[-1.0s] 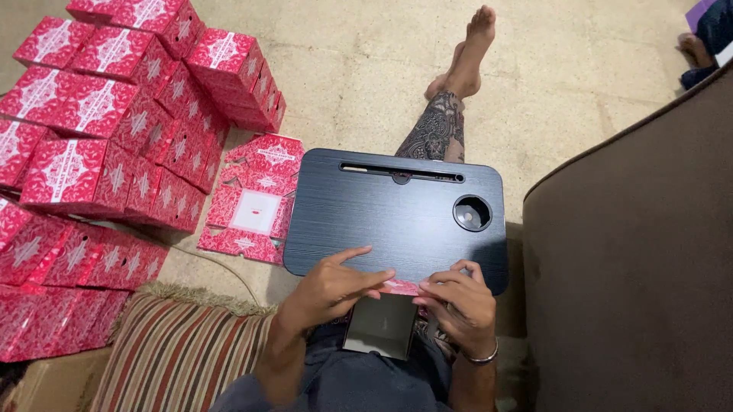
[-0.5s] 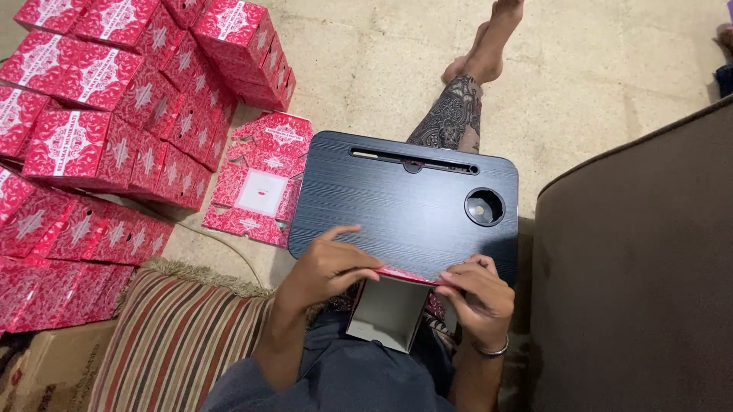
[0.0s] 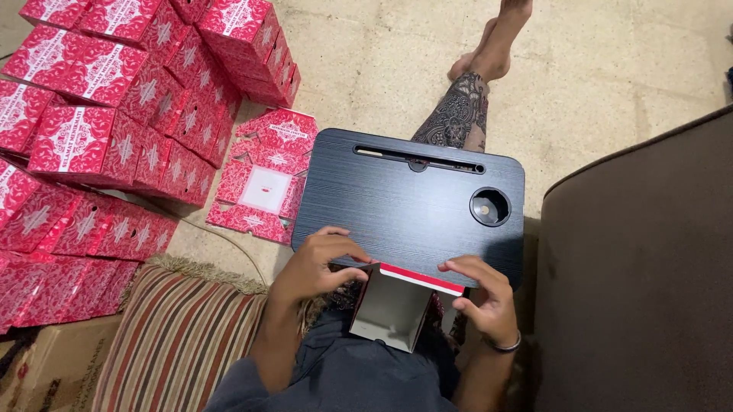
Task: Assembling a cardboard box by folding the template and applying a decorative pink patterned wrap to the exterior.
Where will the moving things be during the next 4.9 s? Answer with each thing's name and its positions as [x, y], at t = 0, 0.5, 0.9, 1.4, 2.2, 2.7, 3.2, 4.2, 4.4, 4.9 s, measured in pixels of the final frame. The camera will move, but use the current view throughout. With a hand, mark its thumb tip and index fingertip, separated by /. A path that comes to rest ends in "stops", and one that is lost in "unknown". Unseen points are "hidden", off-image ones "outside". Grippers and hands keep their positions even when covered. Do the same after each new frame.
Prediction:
pink patterned cardboard box: [395, 307] [401, 299] [403, 267] [415, 240] [416, 241] [416, 241] [416, 241] [416, 231] stops
left hand: [369, 275]/[371, 265] [372, 284]/[359, 276] [393, 264]/[375, 257] [393, 237]/[383, 234] [387, 231]/[378, 222] [387, 231]/[379, 222] [386, 233]/[380, 224] [384, 231]/[380, 218] [387, 236]/[377, 207] [395, 243]/[393, 239]
right hand: [452, 302]/[446, 265] [455, 302]/[442, 251] [441, 275]/[440, 245] [438, 249]/[475, 216] [452, 253]/[462, 234] [449, 251]/[459, 234] [452, 254]/[461, 238] [445, 246]/[455, 237] [446, 253]/[475, 223] [444, 260]/[446, 254]

